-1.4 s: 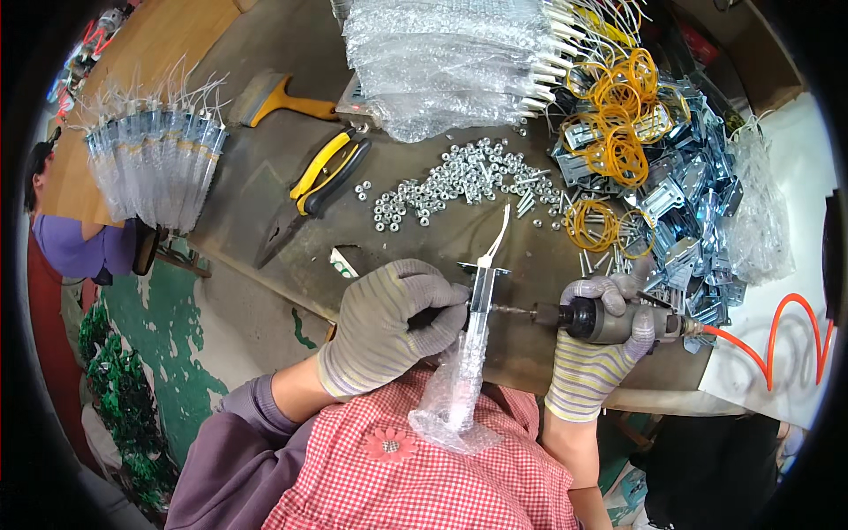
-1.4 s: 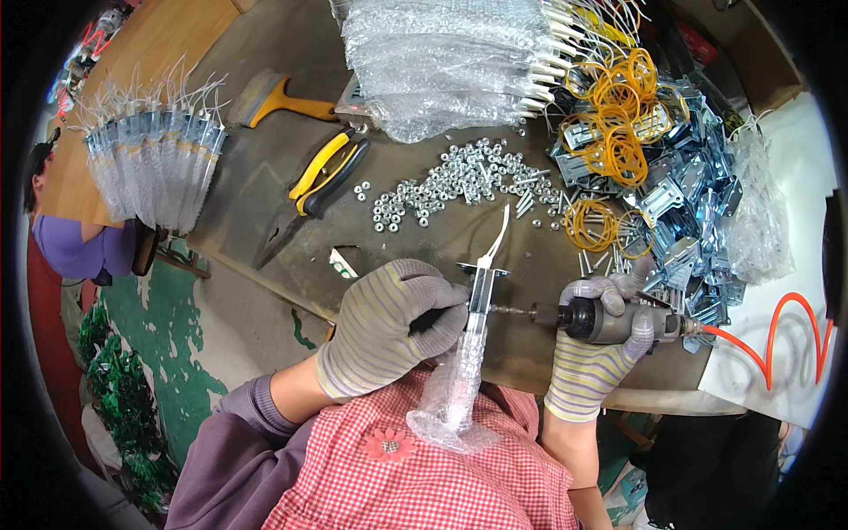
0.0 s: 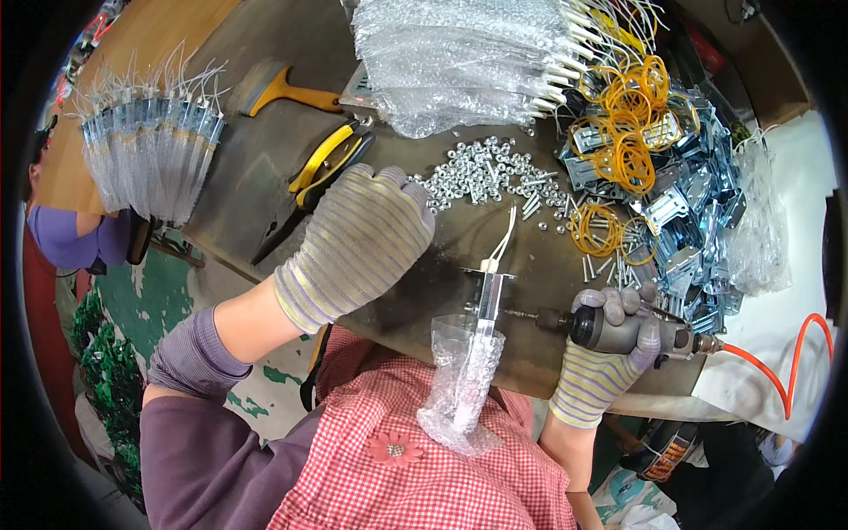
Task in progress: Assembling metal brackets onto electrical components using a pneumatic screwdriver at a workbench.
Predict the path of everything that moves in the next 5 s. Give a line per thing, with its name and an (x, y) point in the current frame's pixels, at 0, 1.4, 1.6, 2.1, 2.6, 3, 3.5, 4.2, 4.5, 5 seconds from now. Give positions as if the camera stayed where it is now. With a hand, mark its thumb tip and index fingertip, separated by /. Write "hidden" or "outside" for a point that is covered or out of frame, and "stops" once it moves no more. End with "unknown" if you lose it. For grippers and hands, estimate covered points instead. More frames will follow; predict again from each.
pneumatic screwdriver: (625, 333) (614, 322) (615, 323) (615, 322) (612, 319) (609, 318) (632, 318) (704, 314) stops
bubble-wrapped heating element with white wires: (474, 355) (477, 355) (477, 355) (476, 355) (461, 352) (455, 348) (455, 347) (526, 335) (510, 247) (466, 259)
yellow rubber band: hidden hidden hidden hidden hidden hidden hidden hidden (608, 249) (559, 251)
left hand: (403, 227)/(397, 224) (450, 323)/(454, 293) (448, 324)/(456, 292) (450, 324)/(456, 294) (439, 322)/(437, 297) (487, 337)/(453, 307) (466, 391)/(471, 385) (479, 334)/(516, 297) (444, 306)/(451, 226) (403, 278)/(437, 232)
right hand: (656, 322)/(653, 291) (647, 313)/(642, 283) (647, 314)/(643, 285) (645, 314)/(643, 278) (640, 309)/(633, 258) (629, 307)/(626, 269) (658, 304)/(642, 260) (627, 267)/(636, 256) (605, 271)/(618, 264) (611, 360)/(603, 272)

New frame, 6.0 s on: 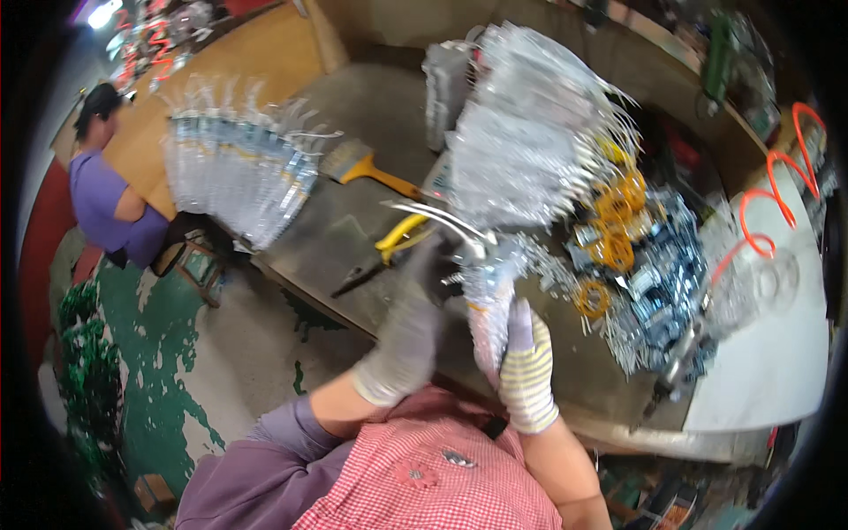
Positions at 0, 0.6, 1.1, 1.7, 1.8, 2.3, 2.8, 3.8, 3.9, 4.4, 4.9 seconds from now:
bubble-wrapped heating element with white wires: (490, 315) (223, 167) hidden hidden hidden hidden hidden hidden hidden hidden hidden
bubble-wrapped heating element with white wires: hidden hidden hidden (519, 223) (525, 285) (501, 323) (509, 331) (504, 339) (495, 353) (505, 386) (499, 396)
bluish metal bracket: hidden hidden hidden hidden hidden hidden hidden hidden hidden (670, 338) (571, 363)
left hand: (458, 294)/(455, 245) (247, 157)/(216, 131) (417, 185)/(425, 138) (518, 261)/(510, 194) (517, 312)/(508, 245) (528, 360)/(531, 320) (513, 323)/(507, 291) (527, 335)/(502, 273) (516, 337)/(502, 296) (525, 363)/(537, 345) (523, 382)/(533, 360)
right hand: (513, 305)/(482, 315) (515, 347)/(514, 348) (507, 353)/(506, 350) (513, 344)/(520, 316) (513, 346)/(523, 312) (494, 364)/(503, 342) (514, 336)/(515, 310) (505, 348)/(510, 326) (526, 349)/(535, 329) (651, 337)/(663, 320) (588, 357)/(595, 348)

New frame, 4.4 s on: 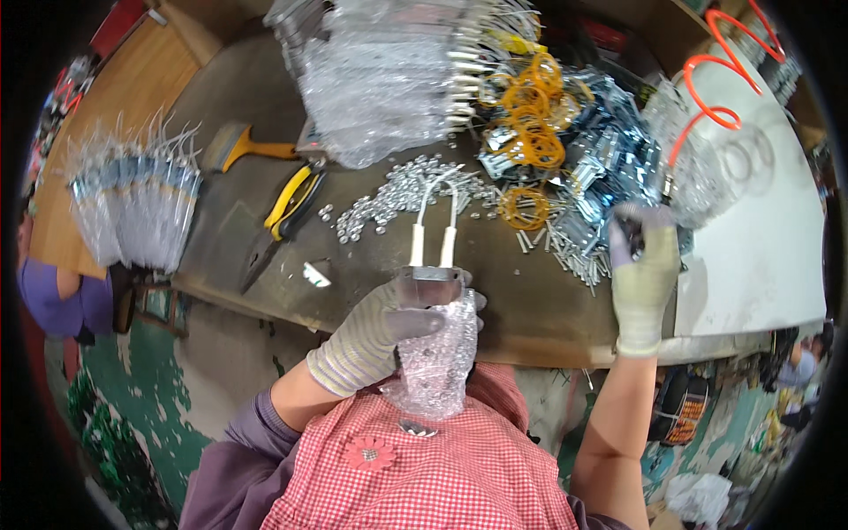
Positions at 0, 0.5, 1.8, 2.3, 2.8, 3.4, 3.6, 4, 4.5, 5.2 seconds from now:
bubble-wrapped heating element with white wires: (435, 341) (432, 353) (427, 341) (438, 342) (428, 346) (520, 289) (534, 288) (531, 292) (525, 292) (467, 333)
bluish metal bracket: (632, 235) (514, 289) (433, 276) (445, 277) (430, 272) (550, 227) hidden hidden hidden hidden
bluish metal bracket: hidden hidden hidden hidden hidden hidden hidden hidden outside (468, 274)
small silver screw: hidden hidden hidden (475, 284) (431, 284) hidden hidden hidden hidden hidden
left hand: (443, 312)/(464, 279) (448, 334)/(465, 298) (414, 271)/(452, 285) (430, 285)/(458, 294) (434, 297)/(454, 282) (527, 205)/(503, 211) (506, 47)/(495, 46) (497, 70)/(490, 61) (514, 8)/outside (456, 274)/(452, 236)
right hand: (608, 236)/(617, 214) (533, 277)/(539, 265) (522, 259)/(516, 237) (482, 293)/(490, 266) (448, 299)/(435, 266) (501, 305)/(548, 231) (528, 303)/(576, 240) (532, 303)/(567, 241) (526, 304)/(560, 239) (475, 344)/(476, 258)

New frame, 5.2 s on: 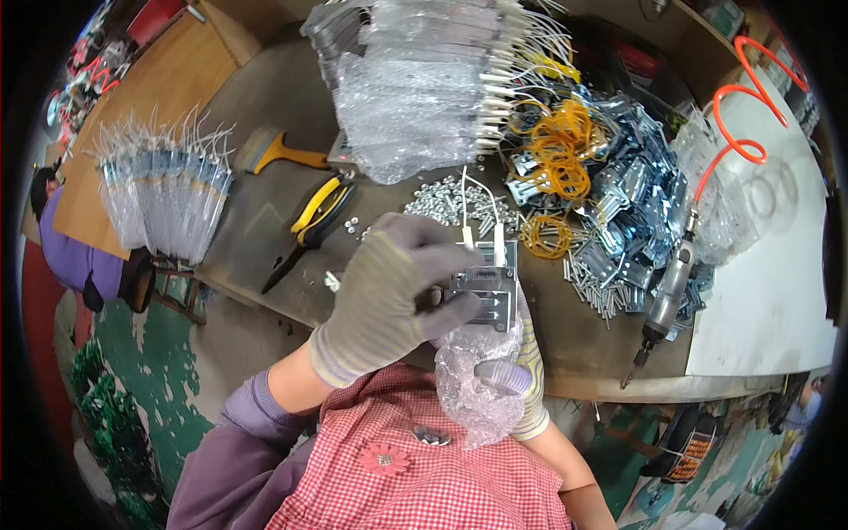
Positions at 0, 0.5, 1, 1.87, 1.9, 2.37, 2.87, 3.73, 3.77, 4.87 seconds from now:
pneumatic screwdriver: (669, 291) (669, 291) (669, 291) (695, 314) (691, 316) (578, 325) (575, 321) stops
bubble-wrapped heating element with white wires: (477, 355) (451, 353) (440, 364) stops
bluish metal bracket: (482, 299) (457, 276) (445, 286) (441, 288) (441, 288) (435, 288) (435, 286) (436, 300) stops
left hand: (471, 298)/(470, 261) (443, 274)/(435, 247) (437, 335)/(449, 306) (434, 328)/(437, 306) (433, 328)/(435, 305) (429, 331)/(429, 305) (428, 331)/(455, 300) (354, 256)/(360, 241) (350, 255)/(356, 240) (415, 327)/(414, 310)
right hand: (483, 368)/(494, 282) (458, 382)/(467, 283) (419, 390)/(470, 309) (666, 322)/(691, 276) (669, 322)/(682, 271) (622, 317)/(614, 289) (610, 313)/(605, 288) (609, 309)/(607, 283) (609, 308)/(606, 283) (597, 311)/(602, 287)

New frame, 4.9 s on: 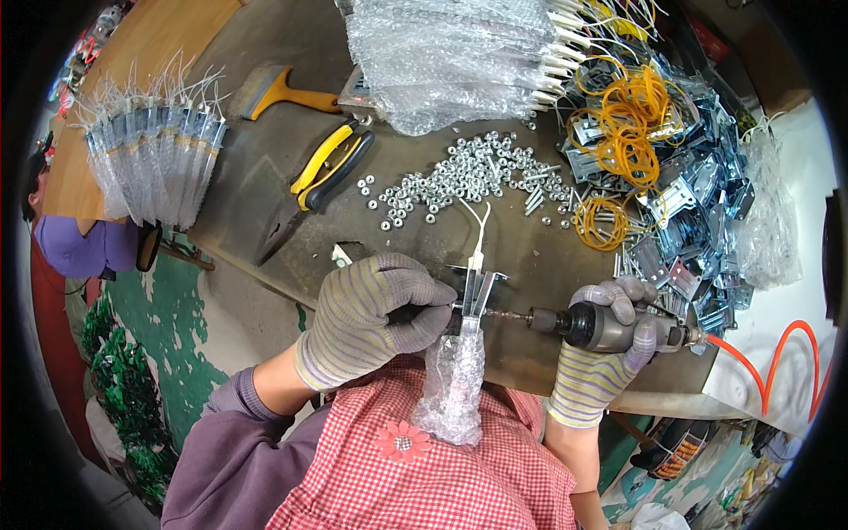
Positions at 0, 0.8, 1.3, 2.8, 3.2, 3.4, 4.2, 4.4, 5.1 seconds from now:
pneumatic screwdriver: (617, 329) (617, 326) (618, 328) (611, 322) (611, 320) (610, 319) (605, 313) (607, 313) (682, 337)
bluish metal bracket: (489, 289) (491, 288) (485, 288) (493, 287) (492, 288) (490, 287) (471, 282) (468, 282) hidden
bluish metal bracket: (464, 282) (465, 280) (463, 272) (468, 280) (467, 280) (466, 279) (441, 280) (442, 281) hidden
small silver screw: (470, 307) (474, 309) hidden (478, 307) (476, 306) (474, 307) (453, 303) (450, 302) hidden
left hand: (438, 317)/(439, 298) (448, 321)/(445, 300) (494, 338)/(450, 314) (432, 317)/(437, 295) (433, 315)/(432, 299) (435, 319)/(435, 298) (436, 312)/(412, 298) (473, 345)/(435, 310) (466, 373)/(500, 361)
right hand: (647, 330)/(654, 298) (650, 320)/(652, 267) (649, 324)/(654, 284) (643, 315)/(650, 281) (643, 311)/(647, 279) (645, 311)/(647, 279) (635, 304)/(635, 259) (632, 303)/(634, 270) (721, 316)/(682, 276)

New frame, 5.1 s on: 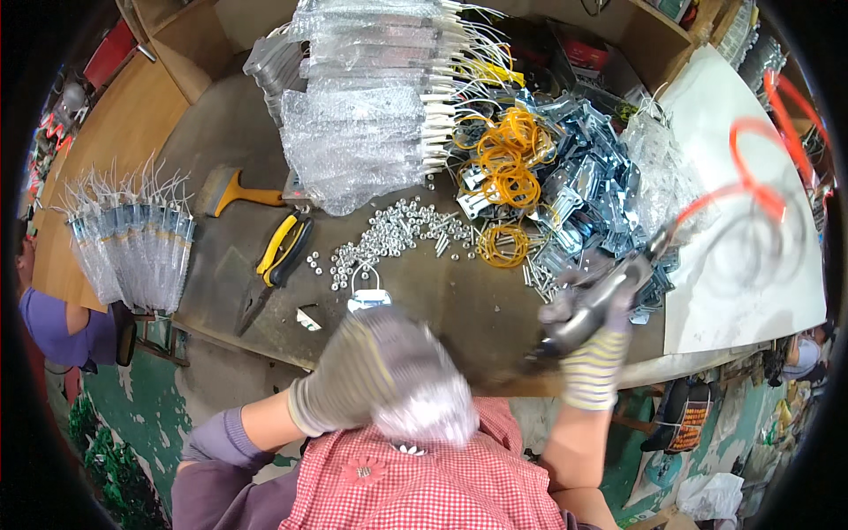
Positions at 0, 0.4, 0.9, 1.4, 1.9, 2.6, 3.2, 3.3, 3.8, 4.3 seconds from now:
pneumatic screwdriver: (596, 307) (645, 264) (632, 295) stops
bubble-wrapped heating element with white wires: (408, 378) (442, 307) (389, 269) (395, 305) (375, 334) (214, 260) (194, 265) stops
yellow rubber band: hidden hidden hidden (527, 265) hidden hidden (198, 252) stops
left hand: (420, 387)/(444, 370) (414, 333)/(413, 288) (375, 325)/(377, 269) (368, 342)/(360, 291) (368, 340)/(357, 309) (228, 245)/(197, 227) (390, 125)/(381, 78) (390, 123)/(372, 83) (412, 347)/(391, 287) (437, 351)/(446, 309)
right hand: (631, 279)/(591, 264) (641, 270)/(682, 237) (512, 259)/(520, 245) (568, 275)/(527, 264) (474, 412)/(430, 315) (410, 340)/(409, 324) (418, 341)/(412, 333) (416, 339)/(408, 333) (408, 346)/(412, 318) (480, 323)/(480, 295)

